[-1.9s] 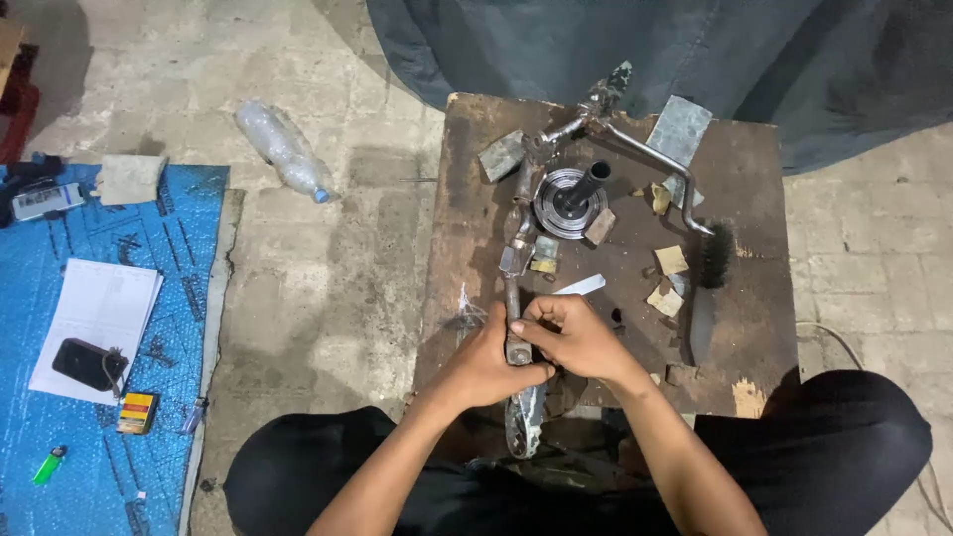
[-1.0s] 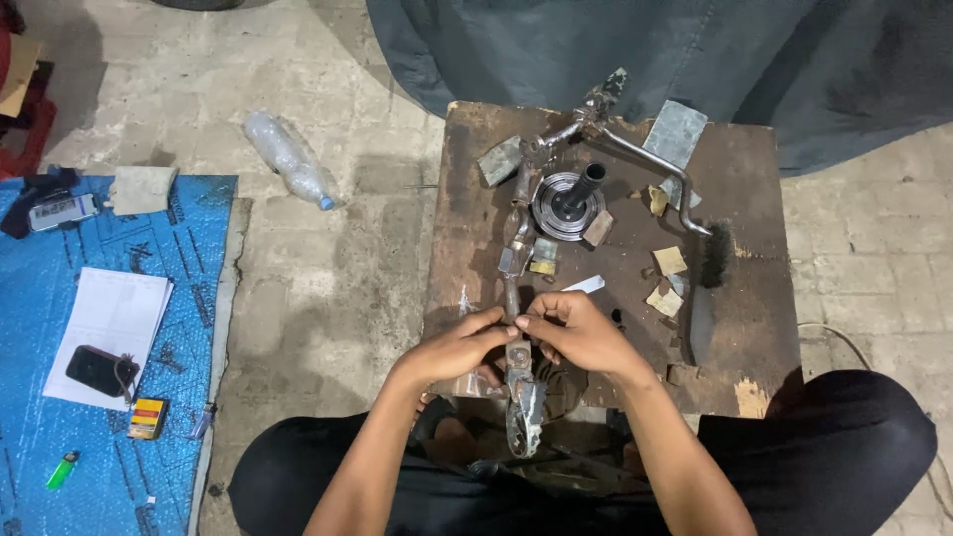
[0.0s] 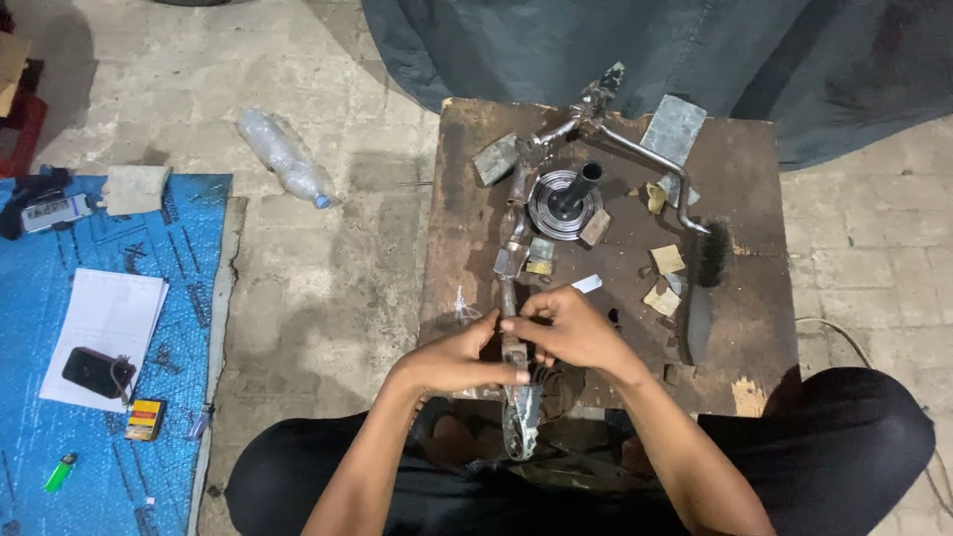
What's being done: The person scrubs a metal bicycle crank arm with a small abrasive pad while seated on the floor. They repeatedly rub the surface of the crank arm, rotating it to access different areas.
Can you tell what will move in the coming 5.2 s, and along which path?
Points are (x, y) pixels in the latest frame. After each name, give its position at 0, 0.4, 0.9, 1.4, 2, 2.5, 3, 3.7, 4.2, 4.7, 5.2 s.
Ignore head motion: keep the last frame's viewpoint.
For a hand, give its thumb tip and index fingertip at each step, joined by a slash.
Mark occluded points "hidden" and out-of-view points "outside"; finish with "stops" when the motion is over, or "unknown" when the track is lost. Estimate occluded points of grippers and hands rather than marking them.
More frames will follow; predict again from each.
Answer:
small abrasive pad: (511, 325) (508, 328) (507, 327) (511, 328) (510, 332) (507, 322) (509, 324) (509, 312) (509, 318) (506, 308) (509, 298)
left hand: (530, 370)/(495, 314) (558, 395)/(507, 310) (548, 398)/(509, 314) (534, 400)/(519, 327) (547, 405)/(534, 331) (533, 398)/(522, 335) (544, 406)/(537, 333) (539, 399)/(523, 324) (538, 403)/(525, 320) (538, 400)/(511, 317) (529, 397)/(499, 319)
right hand: (515, 327)/(522, 337) (510, 330)/(519, 338) (505, 329)/(520, 335) (510, 330)/(521, 338) (510, 334)/(521, 341) (508, 324)/(524, 340) (514, 326)/(525, 340) (510, 312)/(526, 333) (509, 318)/(525, 337) (503, 306)/(525, 333) (512, 290)/(534, 332)

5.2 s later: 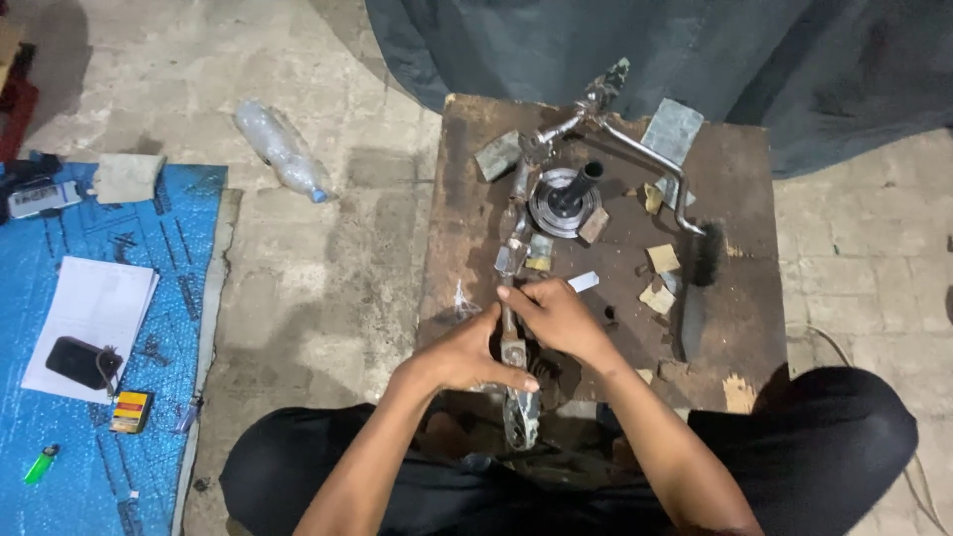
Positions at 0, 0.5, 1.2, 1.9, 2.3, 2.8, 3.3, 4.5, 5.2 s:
small abrasive pad: (506, 293) (500, 293) (507, 292) (504, 286) (503, 323) (502, 316) (503, 304) (502, 326) (506, 316)
left hand: (526, 390)/(496, 315) (539, 394)/(514, 311) (536, 393)/(500, 311) (534, 399)/(519, 325) (525, 397)/(517, 325) (525, 399)/(516, 329) (530, 399)/(510, 316) (528, 398)/(518, 320) (532, 402)/(512, 312)
right hand: (509, 286)/(530, 327) (501, 291)/(524, 324) (507, 291)/(514, 307) (503, 287)/(518, 310) (498, 325)/(512, 318) (499, 316)/(510, 317) (502, 303)/(513, 315) (500, 326)/(510, 317) (504, 315)/(511, 322)

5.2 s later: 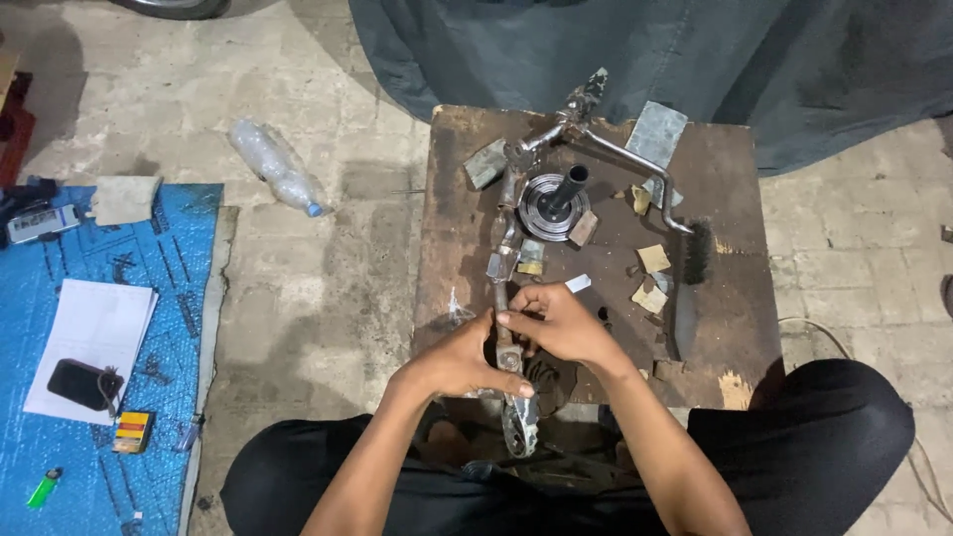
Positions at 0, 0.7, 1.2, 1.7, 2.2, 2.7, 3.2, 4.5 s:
small abrasive pad: (505, 317) (503, 304) (501, 298) (498, 285) (499, 291) (502, 295) (501, 292) (502, 301)
left hand: (532, 402)/(511, 314) (527, 399)/(511, 334) (541, 392)/(518, 328) (537, 363)/(502, 323) (525, 373)/(487, 331) (518, 369)/(494, 334) (487, 335)/(491, 321) (485, 322)/(483, 325)
right hand: (503, 317)/(510, 323) (501, 304)/(513, 316) (499, 298)/(513, 315) (496, 285)/(516, 313) (501, 290)/(513, 315) (502, 297)/(507, 310) (503, 294)/(508, 307) (504, 303)/(513, 319)

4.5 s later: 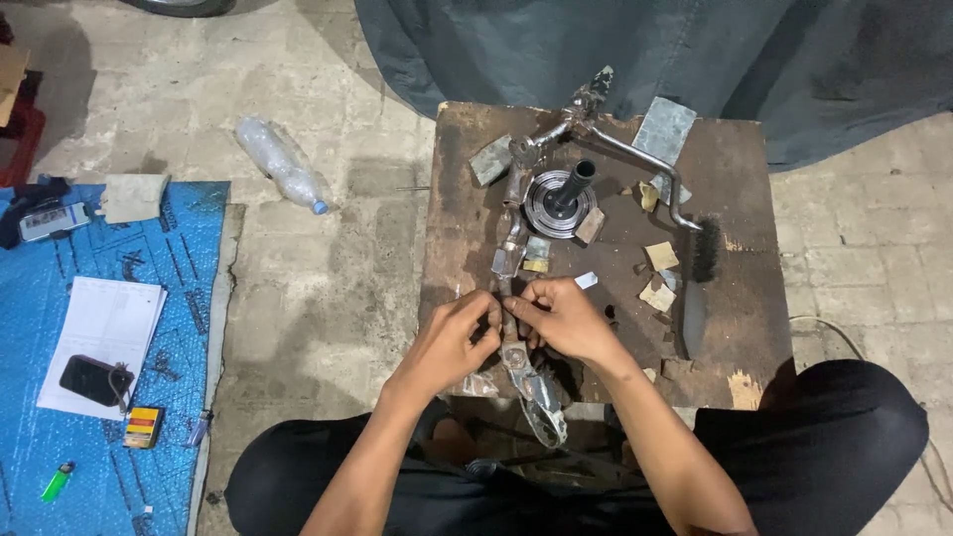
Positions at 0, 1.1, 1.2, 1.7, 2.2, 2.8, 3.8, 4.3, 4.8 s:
small abrasive pad: (511, 302) (515, 311) (514, 310) (511, 311) (511, 312) (507, 326) stops
left hand: (494, 324)/(492, 327) (501, 327)/(491, 328) (500, 326)/(490, 329) (492, 324)/(495, 287) (495, 328)/(496, 288) (491, 330)/(493, 291) (491, 329)/(493, 278) (490, 330)/(495, 280) (494, 329)/(496, 289)
right hand: (513, 304)/(522, 321) (516, 312)/(530, 330) (516, 314)/(530, 331) (512, 312)/(517, 322) (513, 313)/(518, 326) (505, 329)/(519, 331) (507, 331)/(521, 330) (509, 325)/(516, 314) (503, 324)/(514, 310)

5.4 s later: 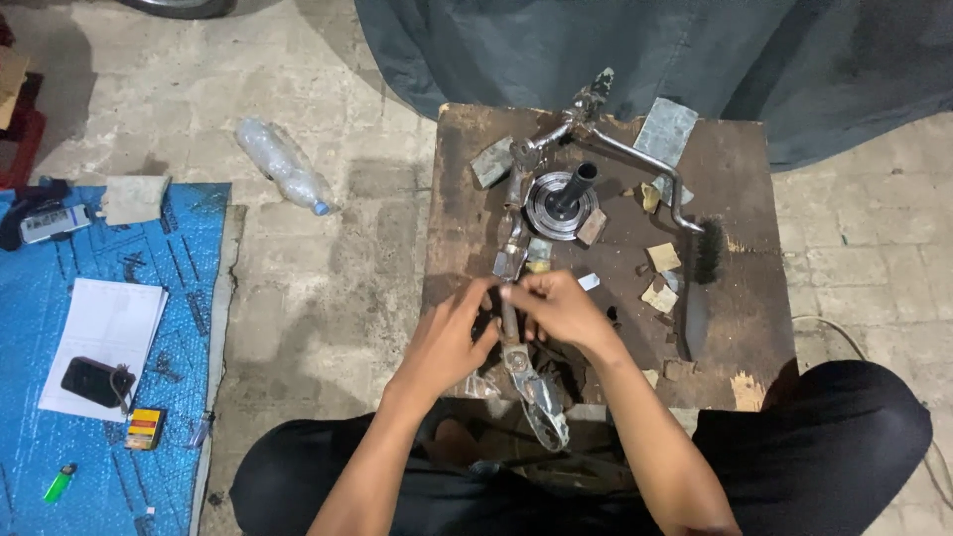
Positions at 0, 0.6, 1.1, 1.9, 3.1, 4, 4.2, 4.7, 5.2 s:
small abrasive pad: (508, 292) (508, 291) (509, 293) (509, 291) (506, 312) (503, 290) (509, 318) (511, 314) (503, 302)
right hand: (508, 294)/(517, 311) (507, 291)/(517, 309) (508, 296)/(521, 310) (508, 293)/(526, 309) (503, 314)/(526, 331) (503, 291)/(523, 311) (509, 322)/(529, 340) (512, 314)/(523, 323) (502, 302)/(515, 311)

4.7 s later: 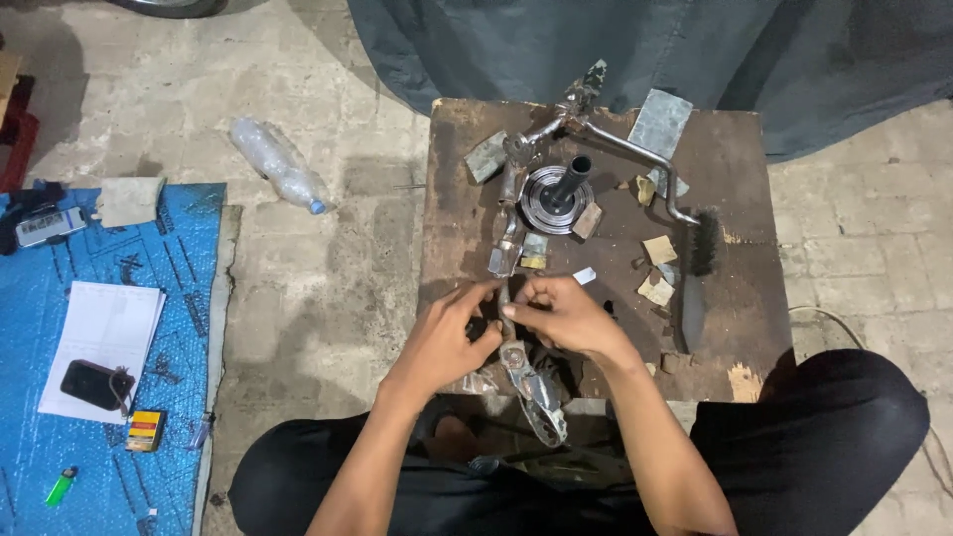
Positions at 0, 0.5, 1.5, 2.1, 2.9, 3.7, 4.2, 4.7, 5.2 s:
right hand: (510, 310)/(521, 319) (500, 298)/(513, 307) (506, 309)/(525, 325) (517, 321)/(515, 323) (498, 303)/(513, 328) (500, 292)/(517, 326) (511, 310)/(512, 334) (500, 295)/(521, 328) (508, 308)/(516, 333)

